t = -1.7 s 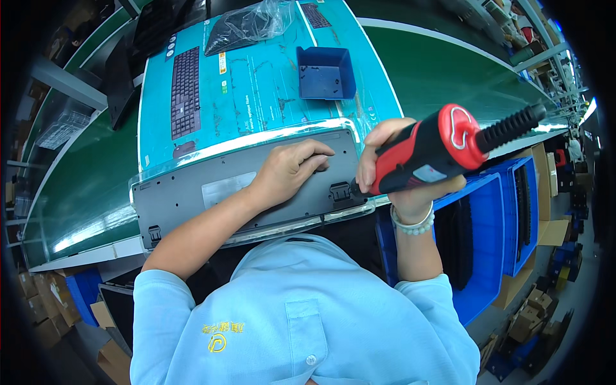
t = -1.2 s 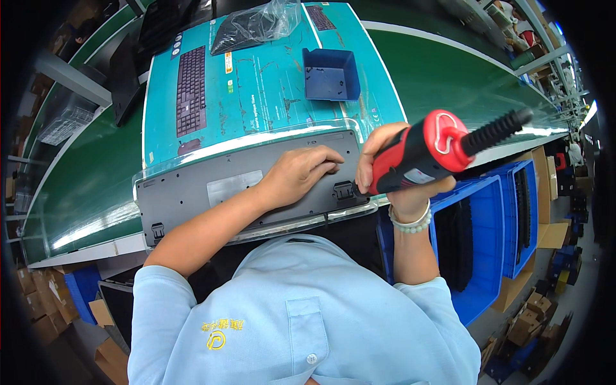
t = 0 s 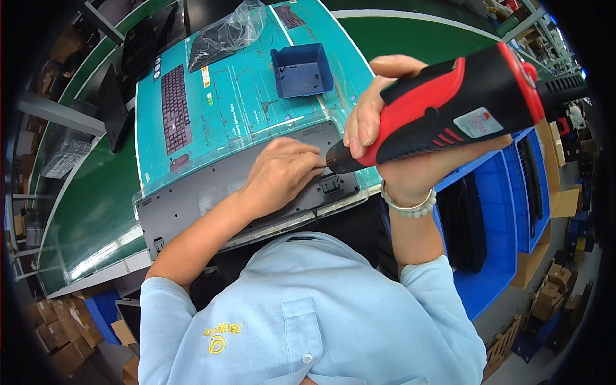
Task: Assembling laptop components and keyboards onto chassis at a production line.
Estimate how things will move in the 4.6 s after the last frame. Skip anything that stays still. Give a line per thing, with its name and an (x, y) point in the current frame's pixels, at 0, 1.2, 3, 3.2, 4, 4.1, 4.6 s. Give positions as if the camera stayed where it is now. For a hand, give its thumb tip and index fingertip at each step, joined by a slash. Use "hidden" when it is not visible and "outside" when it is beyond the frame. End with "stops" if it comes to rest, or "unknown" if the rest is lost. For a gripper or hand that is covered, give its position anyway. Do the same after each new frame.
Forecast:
red and black electric screwdriver: (438, 111) (438, 139) (328, 142) (343, 164) (400, 136) (414, 133) (398, 143)
left hand: (318, 170)/(320, 164) (290, 175)/(280, 135) unknown
right hand: (518, 152)/(379, 40) (510, 166)/(382, 68) (403, 119)/(281, 128) (408, 140)/(295, 143) (491, 169)/(345, 81) (502, 173)/(365, 80) (469, 169)/(351, 116)

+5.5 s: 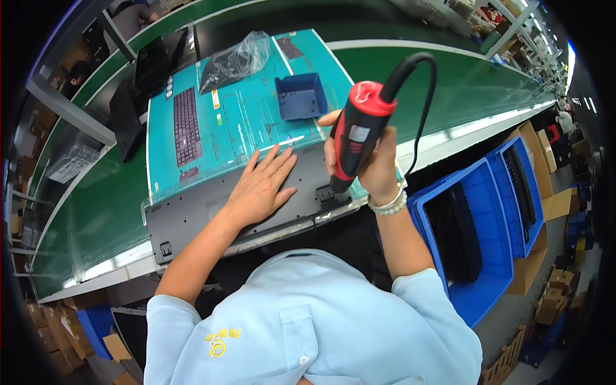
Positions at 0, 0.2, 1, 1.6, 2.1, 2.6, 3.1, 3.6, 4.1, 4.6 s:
red and black electric screwdriver: (356, 138) (357, 136) (363, 137) (395, 123) (366, 129) (373, 130) (373, 130) (375, 129) (411, 121) (387, 143)
right hand: (402, 121)/(318, 120) (388, 119)/(321, 116) (402, 147)/(330, 116) (433, 121)/(359, 101) (364, 122)/(370, 117) (348, 198)/(349, 182) (364, 188)/(359, 173) (370, 120)/(375, 120) (454, 130)/(387, 88) (425, 177)/(342, 123)

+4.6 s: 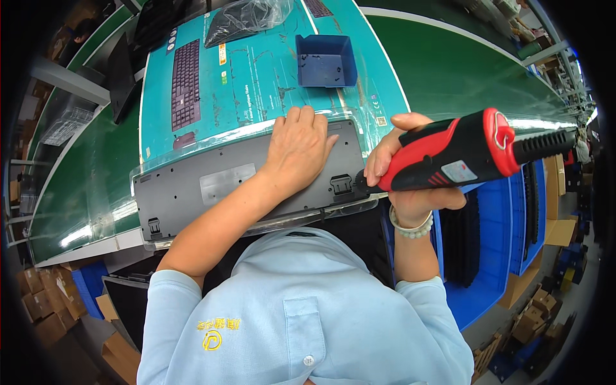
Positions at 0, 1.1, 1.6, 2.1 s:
red and black electric screwdriver: (440, 154) (444, 161) (441, 163) (438, 167)
left hand: (329, 137)/(319, 126) (343, 184)/(352, 175) (361, 167)/(368, 169) (364, 169)/(367, 174)
right hand: (475, 212)/(379, 107) (475, 221)/(393, 106) (470, 224)/(397, 120) (471, 236)/(398, 128)

